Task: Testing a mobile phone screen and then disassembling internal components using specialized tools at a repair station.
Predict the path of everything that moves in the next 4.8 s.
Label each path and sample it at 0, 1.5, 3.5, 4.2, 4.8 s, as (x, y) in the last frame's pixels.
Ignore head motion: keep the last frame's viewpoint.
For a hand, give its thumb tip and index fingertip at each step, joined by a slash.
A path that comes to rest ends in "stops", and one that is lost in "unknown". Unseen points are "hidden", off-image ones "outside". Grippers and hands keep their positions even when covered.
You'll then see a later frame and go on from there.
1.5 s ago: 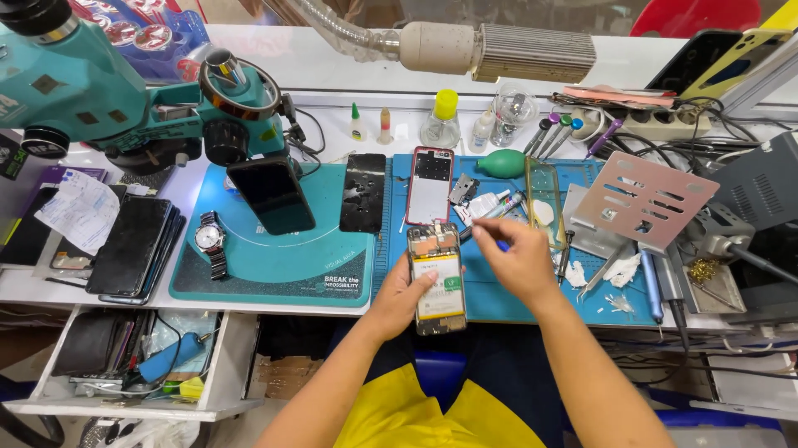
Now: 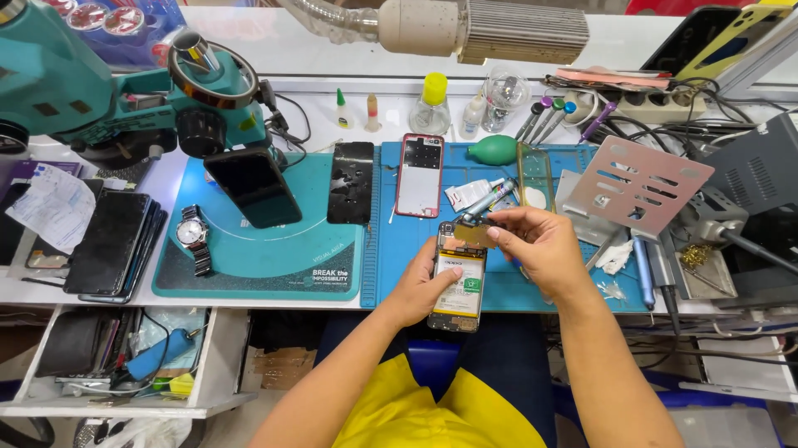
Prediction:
opened phone with exposed battery: (458, 277) (455, 279) (448, 279) (434, 278) (409, 269)
dark motherboard cover plate: (475, 234) (454, 239) (452, 239) (430, 238) (397, 229)
left hand: (459, 268)/(463, 250) (434, 245)/(460, 241) (429, 244)/(450, 242) (406, 250)/(424, 236) (384, 247)/(382, 223)
right hand: (490, 233)/(493, 215) (477, 233)/(479, 221) (632, 385)/(621, 376) (558, 244)/(564, 243) (515, 247)/(511, 243)

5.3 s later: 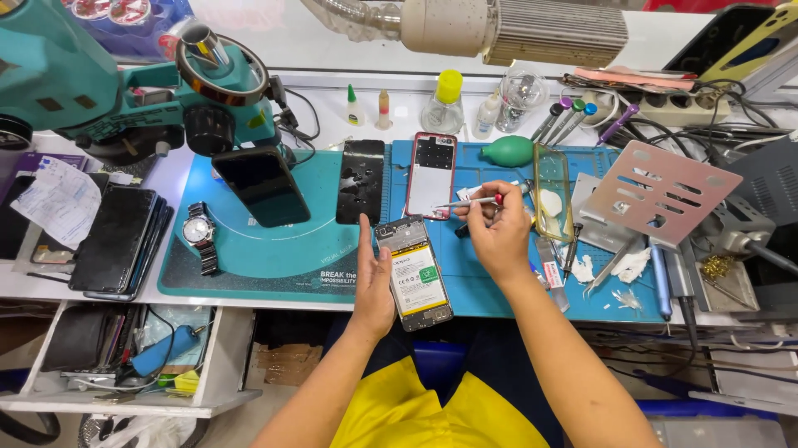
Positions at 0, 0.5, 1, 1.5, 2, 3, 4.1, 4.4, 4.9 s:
opened phone with exposed battery: (414, 274) (424, 275) (464, 271) (454, 279) (472, 286) stops
dark motherboard cover plate: (401, 233) (413, 234) (458, 228) (448, 238) (473, 245) (470, 245) stops
silver precision screwdriver with red cap: (471, 203) (502, 202) (522, 237) (512, 242) (522, 247) (524, 252) (498, 240) (506, 242) (504, 239)
left hand: (383, 253)/(364, 220) (408, 258)/(388, 217) (460, 251)/(470, 243) (462, 266)/(464, 263) (486, 276)/(490, 273) (464, 258)/(463, 227) (463, 253)/(467, 248) stops
right hand: (478, 204)/(487, 187) (506, 203)/(522, 183) (526, 237)/(544, 217) (521, 239)/(539, 202) (521, 251)/(548, 215) (521, 256)/(539, 236) (500, 237)/(501, 216) stops

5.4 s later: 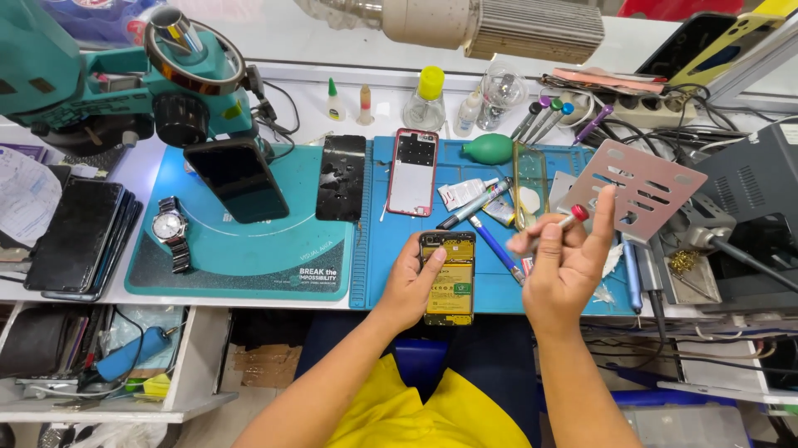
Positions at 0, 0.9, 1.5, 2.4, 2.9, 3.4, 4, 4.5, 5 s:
opened phone with exposed battery: (448, 279) (471, 297) (474, 293) (473, 297) (453, 288) (398, 268) (413, 269) (454, 265) (457, 274)
dark motherboard cover plate: (449, 246) (474, 259) (479, 257) (482, 259) (460, 250) (386, 227) (401, 227) (444, 224) (451, 235)
silver precision screwdriver with red cap: (552, 228) (533, 234) (536, 232) (530, 235) (503, 227) (465, 189) (487, 192) (508, 236) (511, 249)
left hand: (445, 252)/(456, 240) (468, 262)/(482, 259) (474, 261)/(489, 249) (467, 262)/(486, 240) (442, 254)/(457, 234) (374, 241)/(352, 207) (401, 246)/(393, 215) (452, 247)/(456, 238) (461, 260)/(459, 257)
right hand: (550, 228)/(597, 188) (508, 256)/(497, 245) (509, 251)/(496, 241) (509, 252)/(497, 247) (474, 241)/(476, 235) (478, 188)/(492, 153) (501, 192)/(517, 162) (525, 233)/(536, 205) (522, 241)/(538, 212)

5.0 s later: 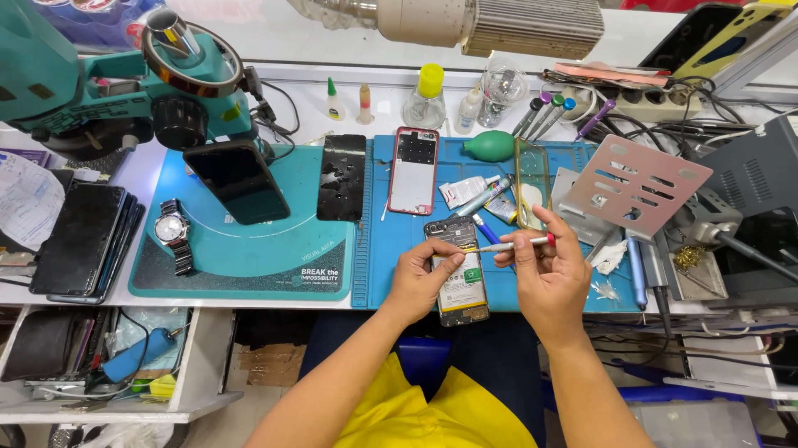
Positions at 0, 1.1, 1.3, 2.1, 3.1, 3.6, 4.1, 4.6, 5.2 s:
opened phone with exposed battery: (458, 271) (460, 277) (459, 278) (461, 279) (399, 265) (400, 267) (446, 265) stops
dark motherboard cover plate: (451, 231) (458, 237) (458, 238) (460, 241) (387, 227) (389, 227) (436, 224) (445, 228) (444, 228)
silver precision screwdriver with red cap: (511, 245) (498, 238) (486, 233) (484, 224) (485, 199) (447, 203) (511, 218) (496, 234) (497, 233)
left hand: (461, 257)/(460, 253) (468, 267)/(451, 216) (461, 257)/(440, 202) (451, 244)/(465, 245) (390, 246)/(363, 210) (381, 243)/(350, 205) (432, 240)/(433, 216) (434, 237)/(447, 236) (434, 236)/(446, 241)
right hand: (522, 237)/(538, 208) (484, 235)/(497, 213) (477, 233)/(486, 192) (477, 222)/(475, 199) (488, 198)/(494, 192) (453, 200)/(455, 196) (523, 214)/(533, 203) (509, 229)/(517, 215) (510, 231)/(517, 216)

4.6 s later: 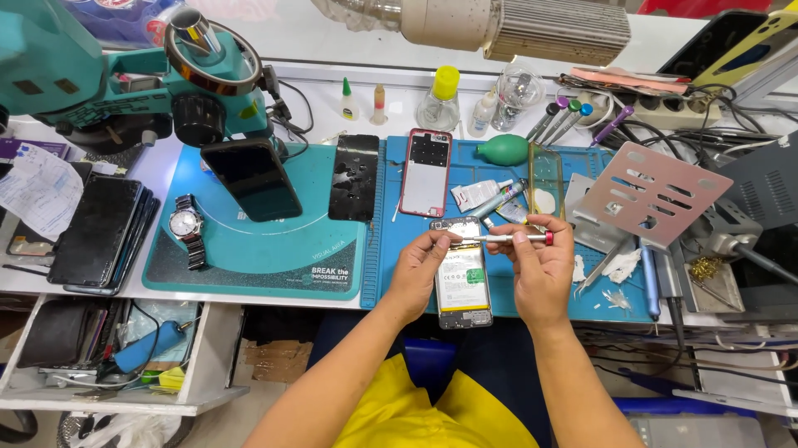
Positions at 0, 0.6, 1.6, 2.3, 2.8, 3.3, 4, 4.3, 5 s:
silver precision screwdriver with red cap: (509, 238) (510, 236) (515, 242) (517, 240) (525, 237) (543, 241) (512, 252) (508, 247) (497, 238)
left hand: (445, 238)/(458, 238) (445, 238)/(457, 243) (452, 242)/(455, 241) (457, 249)/(459, 247) (467, 256)/(471, 253) (472, 270)/(472, 264) (468, 278)/(470, 270) (468, 276)/(470, 268) (467, 272)/(467, 263)
right hand: (522, 233)/(530, 219) (523, 235)/(530, 220) (526, 240)/(534, 226) (528, 236)/(534, 220) (536, 228)/(544, 211) (552, 233)/(567, 217) (503, 252)/(512, 232) (493, 246)/(507, 222) (488, 238)/(494, 217)

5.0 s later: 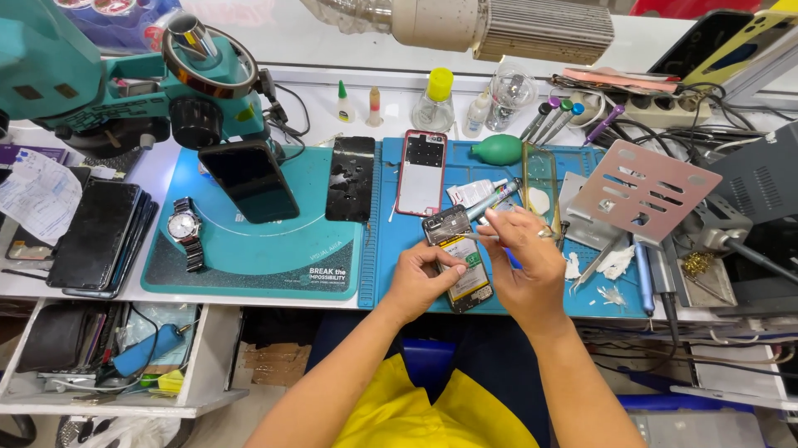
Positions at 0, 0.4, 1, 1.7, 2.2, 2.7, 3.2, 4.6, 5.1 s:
silver precision screwdriver with red cap: (490, 236) (489, 237) (490, 237) (504, 242) (504, 241) (504, 242) (516, 238) (486, 232) (485, 231)
left hand: (463, 272)/(463, 263) (463, 271)/(463, 262) (461, 260)/(462, 255) (443, 244)/(455, 249) (444, 244)/(456, 248) (447, 244)/(457, 246) (462, 254)/(465, 247) (462, 262)/(465, 254) (462, 260)/(465, 253)
right hand: (482, 237)/(487, 216) (484, 235)/(487, 211) (487, 240)/(506, 206) (498, 245)/(542, 204) (499, 245)/(543, 204) (498, 245)/(543, 204) (511, 240)/(560, 203) (494, 232)/(506, 200) (494, 228)/(504, 196)

